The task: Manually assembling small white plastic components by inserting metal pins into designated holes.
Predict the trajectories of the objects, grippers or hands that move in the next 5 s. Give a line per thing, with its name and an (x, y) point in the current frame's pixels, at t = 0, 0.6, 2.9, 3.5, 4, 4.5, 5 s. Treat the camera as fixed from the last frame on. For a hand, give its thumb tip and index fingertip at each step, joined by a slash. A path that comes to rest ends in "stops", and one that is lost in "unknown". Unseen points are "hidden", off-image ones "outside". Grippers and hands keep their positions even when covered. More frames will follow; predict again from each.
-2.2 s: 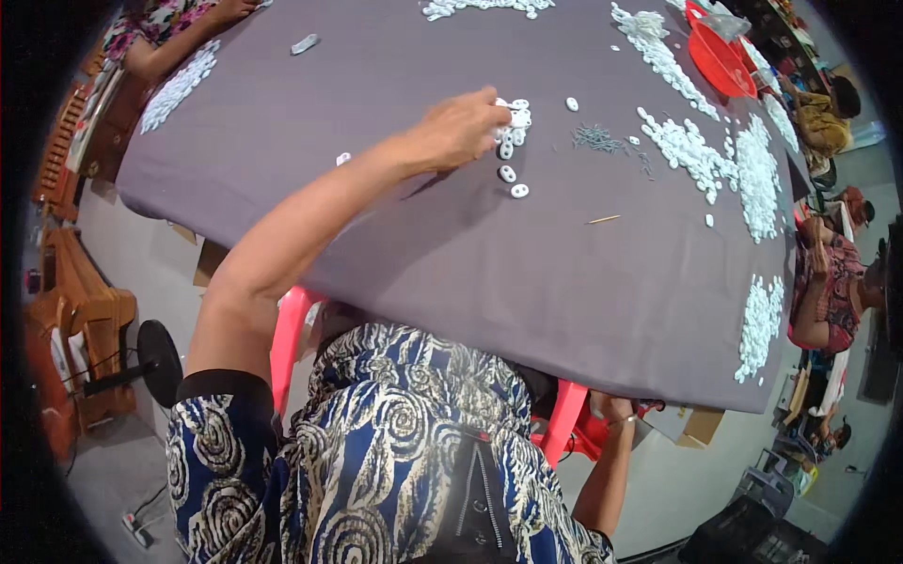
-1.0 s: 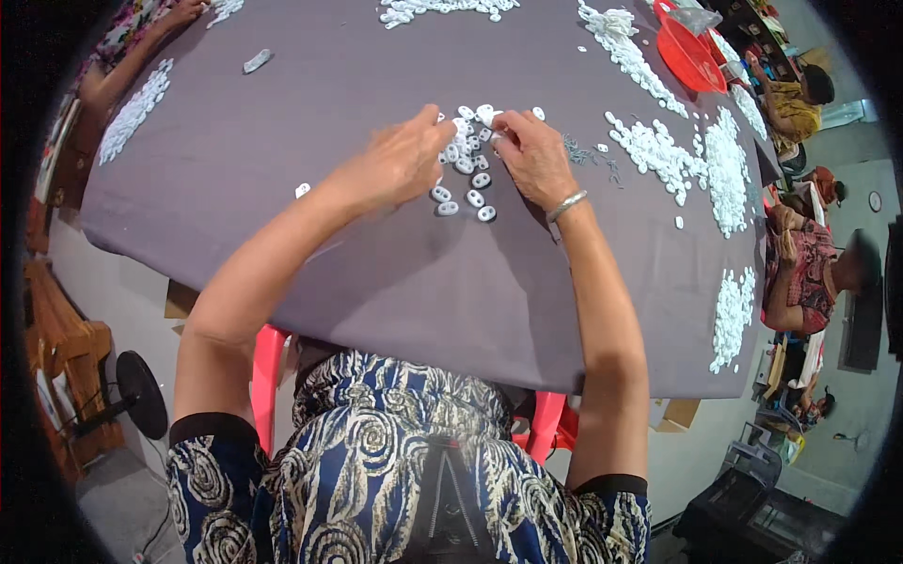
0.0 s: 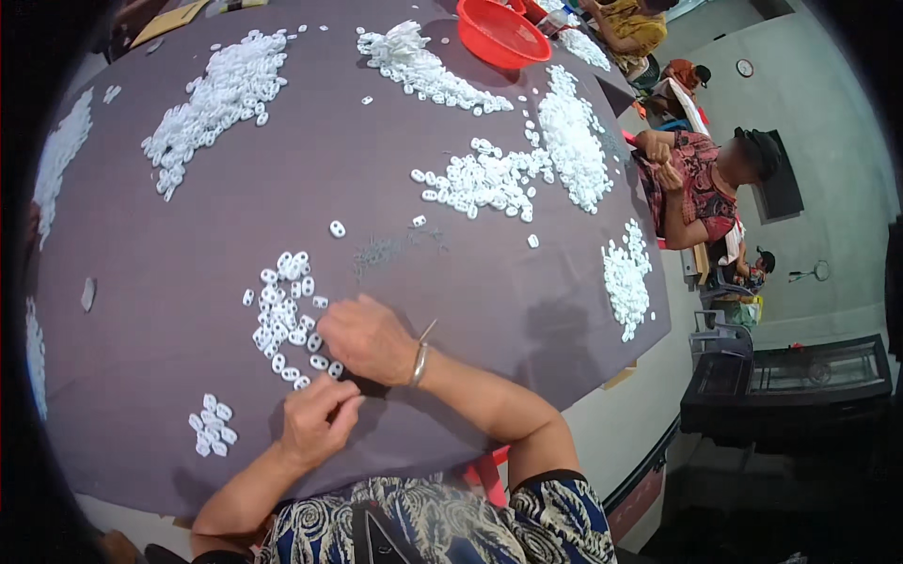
small white plastic insert plate: hidden hidden (339, 284) (327, 310) (322, 315) (301, 306) (312, 311)
right hand: (333, 340)/(336, 338) (316, 326)/(323, 325) (348, 276)/(345, 273) (335, 304)/(335, 296) (330, 311)/(327, 309) (371, 271)/(368, 266) (345, 292)/(345, 283)

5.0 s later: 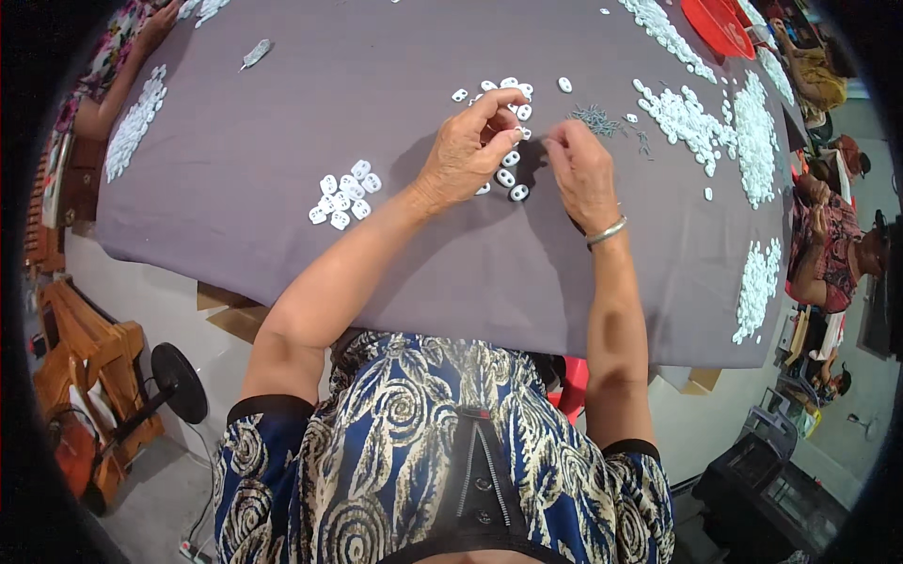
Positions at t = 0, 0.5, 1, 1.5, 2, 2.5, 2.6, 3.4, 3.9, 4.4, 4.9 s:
white oval two-hole plastic shell: (519, 193) (519, 193) (519, 193) (519, 193) (519, 193) (518, 194) (519, 194) (527, 172) (564, 148) (552, 144) (541, 142)
small white plastic insert plate: (523, 134) (534, 151) (535, 155) (534, 157) (535, 148) (486, 88) (488, 89) hidden hidden (540, 160) (537, 162)
left hand: (516, 135)/(522, 106) (523, 152)/(530, 121) (527, 155)/(535, 121) (527, 154)/(534, 119) (524, 146)/(528, 111) (479, 90)/(472, 62) (481, 90)/(475, 63) (495, 101)/(489, 77) (513, 123)/(513, 99) (528, 157)/(535, 133) (528, 158)/(536, 131)
right hand: (552, 141)/(555, 134) (548, 137)/(541, 136) (546, 136)/(539, 139) (537, 140)/(540, 144) (544, 135)/(545, 139) (527, 194)/(527, 180) (524, 198)/(525, 182) (538, 169)/(537, 164) (564, 146)/(569, 139) (566, 136)/(574, 137) (556, 136)/(563, 138)

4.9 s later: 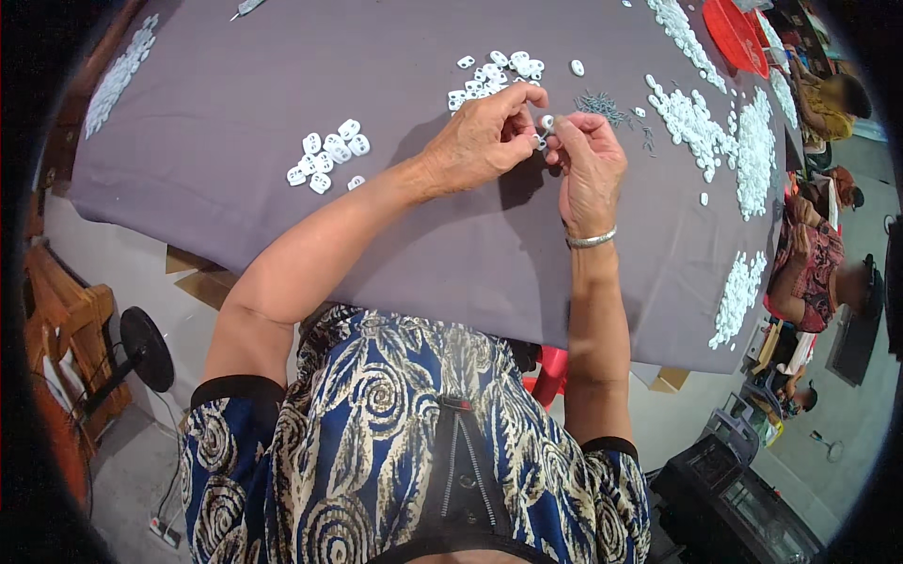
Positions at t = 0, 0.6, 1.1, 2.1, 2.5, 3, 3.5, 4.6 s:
white oval two-hole plastic shell: (547, 123) (542, 127) (537, 130) (543, 137) (540, 143) (540, 146) hidden hidden
left hand: (530, 137)/(542, 110) (529, 135)/(541, 108) (531, 131)/(541, 102) (535, 129)/(546, 102) (532, 134)/(542, 103) (536, 129)/(544, 108) (508, 105)/(534, 144) (537, 126)/(528, 119)
right hand: (563, 119)/(569, 121) (553, 123)/(552, 112) (546, 127)/(544, 118) (527, 145)/(537, 119) (525, 148)/(540, 121) (519, 146)/(537, 143) (480, 155)/(492, 135) (504, 138)/(521, 136)

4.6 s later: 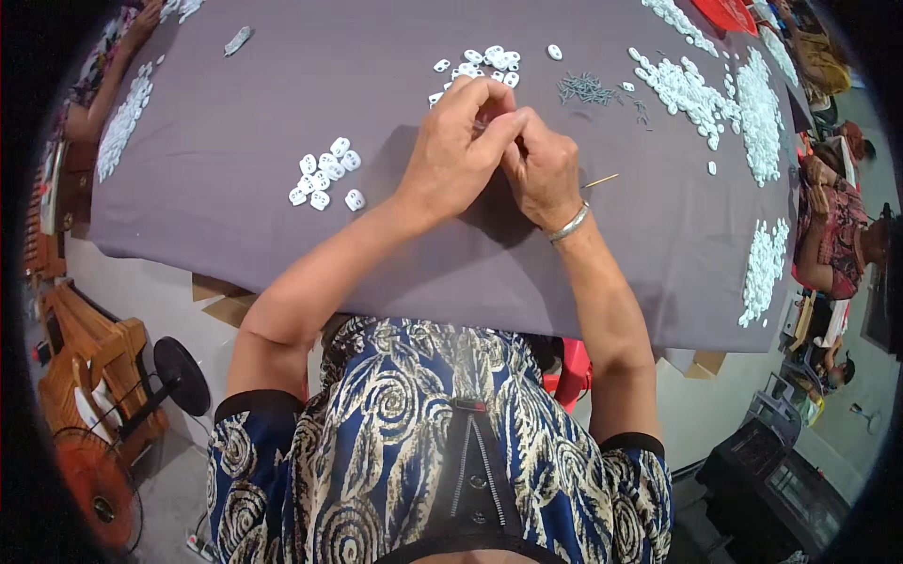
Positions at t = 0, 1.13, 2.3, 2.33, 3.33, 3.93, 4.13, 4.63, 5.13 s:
white oval two-hole plastic shell: hidden (466, 152) (517, 154) stops
left hand: (515, 114)/(507, 108) (419, 144)/(420, 135) (453, 115)/(458, 108) (453, 116)/(458, 109) (456, 117)/(461, 110) (493, 136)/(494, 108) (489, 130)/(490, 90) (489, 124)/(495, 76) (411, 115)/(414, 91)
right hand: (489, 132)/(505, 127) (476, 152)/(480, 142) (578, 104)/(576, 92) (577, 105)/(576, 95) (566, 101)/(564, 99) (534, 108)/(529, 99) (504, 116)/(501, 104) (507, 118)/(505, 106) (561, 103)/(560, 101)

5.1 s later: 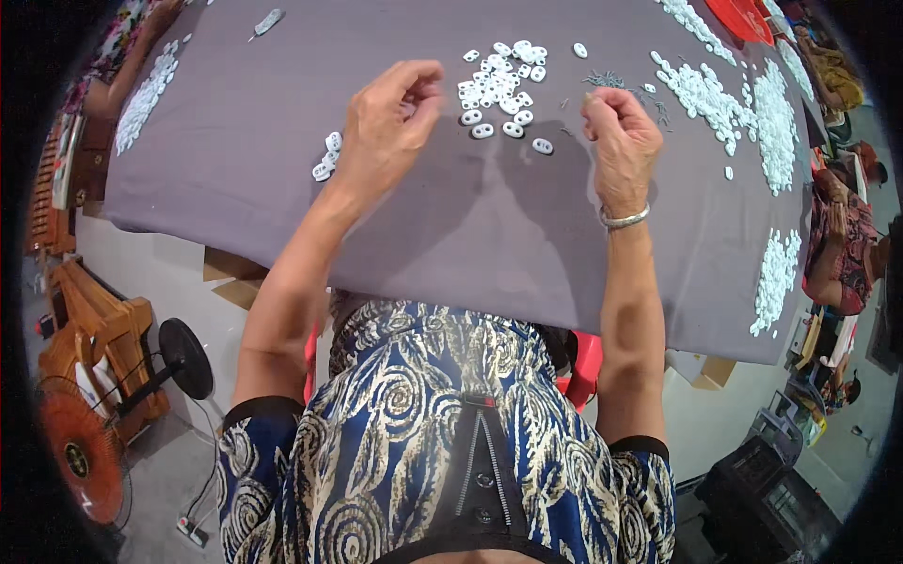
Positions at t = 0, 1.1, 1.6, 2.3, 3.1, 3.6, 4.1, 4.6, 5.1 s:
small white plastic insert plate: hidden hidden hidden (558, 109) (558, 111) (556, 113) (558, 126) stops
left hand: (440, 100)/(445, 77) (540, 94)/(537, 89) (544, 86)/(547, 89) (553, 96)/(554, 96) (550, 107)/(556, 98) (551, 113)/(553, 105) (551, 123)/(559, 92) stops
right hand: (587, 99)/(586, 98) (581, 99)/(580, 100) (550, 120)/(551, 122) (550, 113)/(548, 115) (556, 114)/(558, 126) (560, 116)/(561, 124) (570, 114)/(569, 115) (568, 114)/(564, 116) (563, 116)/(562, 122)

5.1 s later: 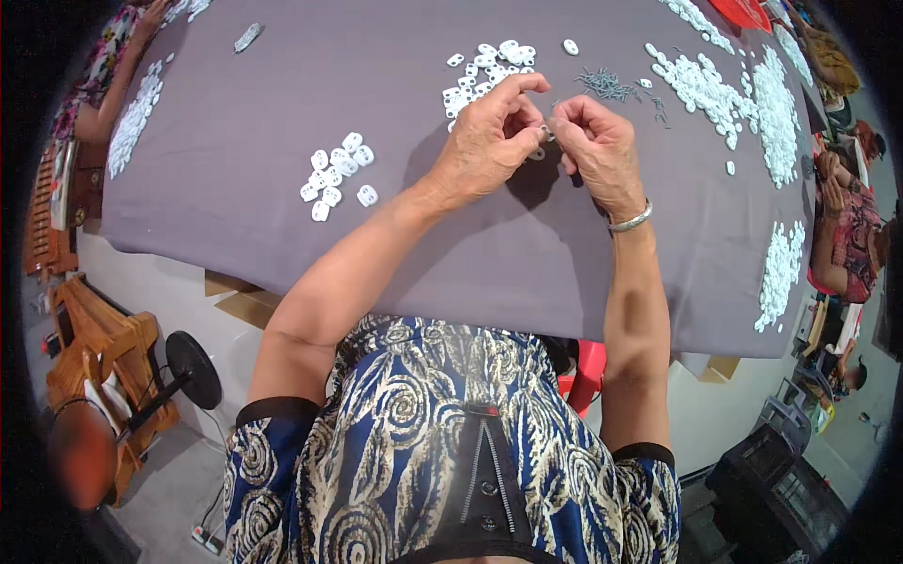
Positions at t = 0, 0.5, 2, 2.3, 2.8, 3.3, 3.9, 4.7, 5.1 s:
white oval two-hole plastic shell: (536, 154) (536, 154) (558, 113) (557, 112) (553, 115) (545, 120) (552, 121) (546, 139) hidden
small white plastic insert plate: (547, 133) (537, 104) (548, 131) (548, 131) (548, 132) (546, 132) hidden hidden hidden
left hand: (541, 133)/(548, 96) (528, 103)/(525, 69) (541, 131)/(548, 95) unknown
right hand: (555, 119)/(553, 125) (562, 113)/(557, 116) (566, 110)/(561, 104) (565, 110)/(560, 104) (563, 112)/(557, 108) (551, 123)/(550, 116) (553, 132)/(554, 112) (531, 139)/(544, 133) (508, 148)/(510, 139)

